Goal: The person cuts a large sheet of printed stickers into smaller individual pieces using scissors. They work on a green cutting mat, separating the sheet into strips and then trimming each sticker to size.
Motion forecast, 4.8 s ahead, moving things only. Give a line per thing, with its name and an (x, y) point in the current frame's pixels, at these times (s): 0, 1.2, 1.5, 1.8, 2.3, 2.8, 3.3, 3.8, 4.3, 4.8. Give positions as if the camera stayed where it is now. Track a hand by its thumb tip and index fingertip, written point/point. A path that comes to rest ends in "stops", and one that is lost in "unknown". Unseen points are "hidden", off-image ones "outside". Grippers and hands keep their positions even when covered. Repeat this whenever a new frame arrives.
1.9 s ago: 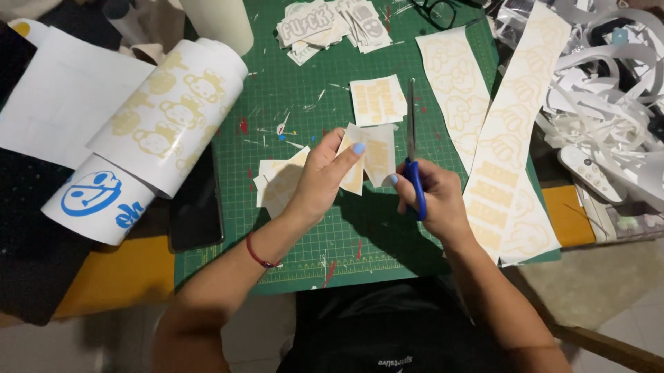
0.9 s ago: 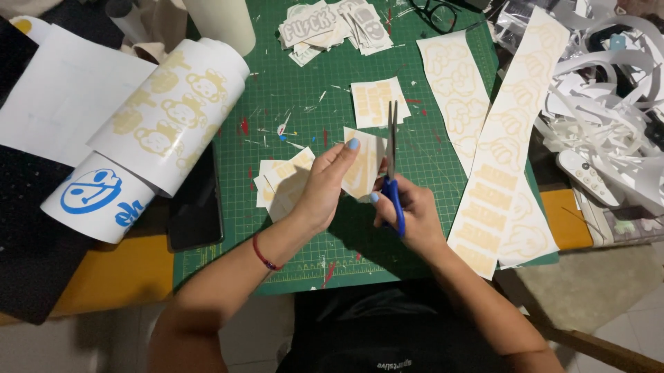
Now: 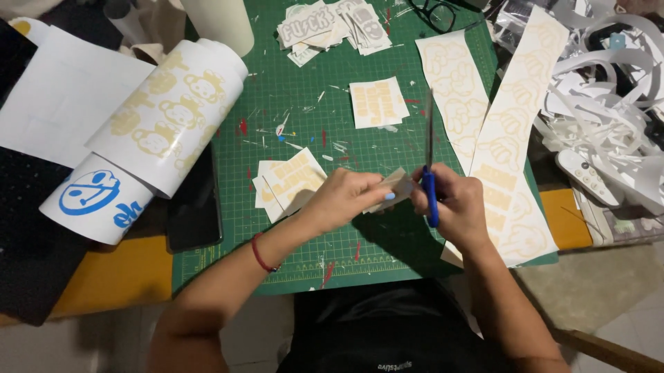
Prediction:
blue-handled scissors: (428, 171) (423, 64) (425, 84) (418, 115) (365, 93) (367, 62) (382, 186) (372, 201) (360, 192) (370, 188)
pair of small yellow sticker pieces: (390, 192) (354, 93) stops
square sticker with yellow block lettering: (294, 180) (299, 181) (295, 189) (303, 177) (326, 134) (320, 94) stops
yellow Nike logo sticker sheet: hidden hidden hidden (275, 194) (275, 194) (285, 192) (298, 165) (298, 166) (299, 157) (310, 159)
left hand: (388, 194)/(377, 203) (296, 176)/(299, 139) (297, 172)/(302, 155) (304, 150)/(304, 142) (302, 121)/(304, 105) (279, 185)/(267, 158) (291, 164)/(280, 134) (301, 155)/(291, 128) (306, 146)/(302, 135) (304, 161)/(303, 125)
right hand: (406, 188)/(413, 181) (412, 76)/(413, 74) (409, 104)/(410, 91) (400, 136)/(397, 124) (358, 116)/(363, 119) (358, 79)/(362, 70) (377, 203)/(398, 212) (369, 204)/(380, 231) (351, 204)/(363, 224) (363, 207)/(375, 221)

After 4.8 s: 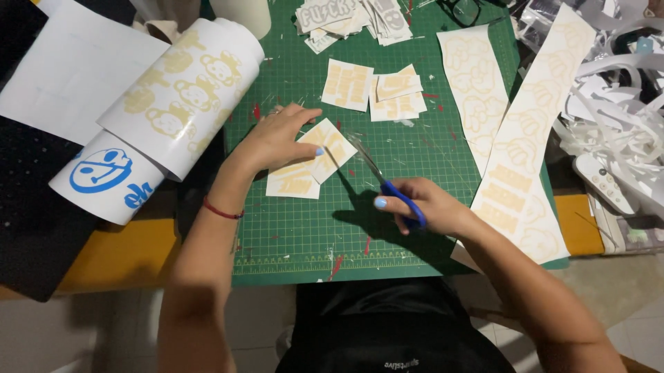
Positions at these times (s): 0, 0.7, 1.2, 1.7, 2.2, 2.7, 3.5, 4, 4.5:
blue-handled scissors: (384, 183) (373, 186) (393, 176) (421, 152) (391, 188) stops
yellow Nike logo sticker sheet: (326, 150) (329, 144) (344, 124) (380, 131) (362, 101) (369, 114) (369, 114) (377, 135) (377, 137)
left hand: (317, 151)/(318, 115) (310, 152)/(311, 124) (332, 131)/(330, 110) (363, 140)/(362, 120) (347, 115)/(340, 96) (356, 125)/(351, 104) (354, 120)/(352, 113) (358, 127)/(346, 149) (359, 128)/(351, 150)
right hand: (376, 202)/(386, 216) (366, 198)/(374, 217) (381, 199)/(382, 202) (397, 171)/(400, 175) (375, 220)/(386, 200) (375, 213)/(382, 197) (378, 209)/(390, 208) (375, 211)/(384, 203) (377, 211)/(386, 209)

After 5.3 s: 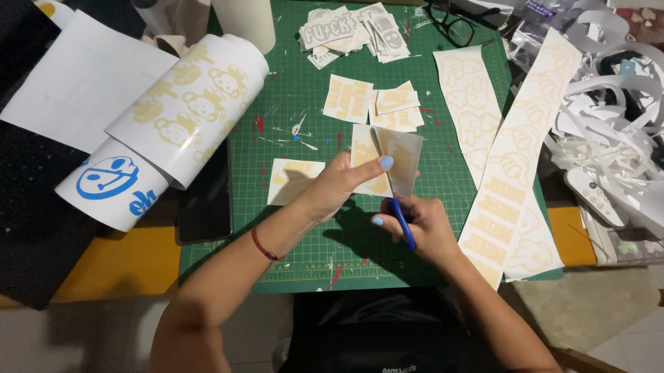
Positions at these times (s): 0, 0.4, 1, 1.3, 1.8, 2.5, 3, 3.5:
blue-handled scissors: (392, 199) (390, 196) (406, 213) (426, 171) (458, 169) (394, 177) (405, 166) (448, 138)
yellow Nike logo sticker sheet: (385, 162) (382, 164) (338, 122) (376, 153) (396, 163) (376, 200) (385, 202) (405, 175)
left hand: (367, 164)/(371, 164) (383, 172)/(388, 162) (351, 120)/(346, 125) (382, 156)/(377, 160) (399, 172)/(403, 163) (386, 187)/(397, 203) (394, 210)/(406, 228) (389, 190)/(398, 200)
right hand: (374, 220)/(383, 220) (372, 217)/(382, 219) (398, 237)/(407, 232) (397, 195)/(405, 177) (430, 181)/(439, 172) (411, 189)/(410, 177) (402, 189)/(409, 177) (437, 168)/(434, 161)

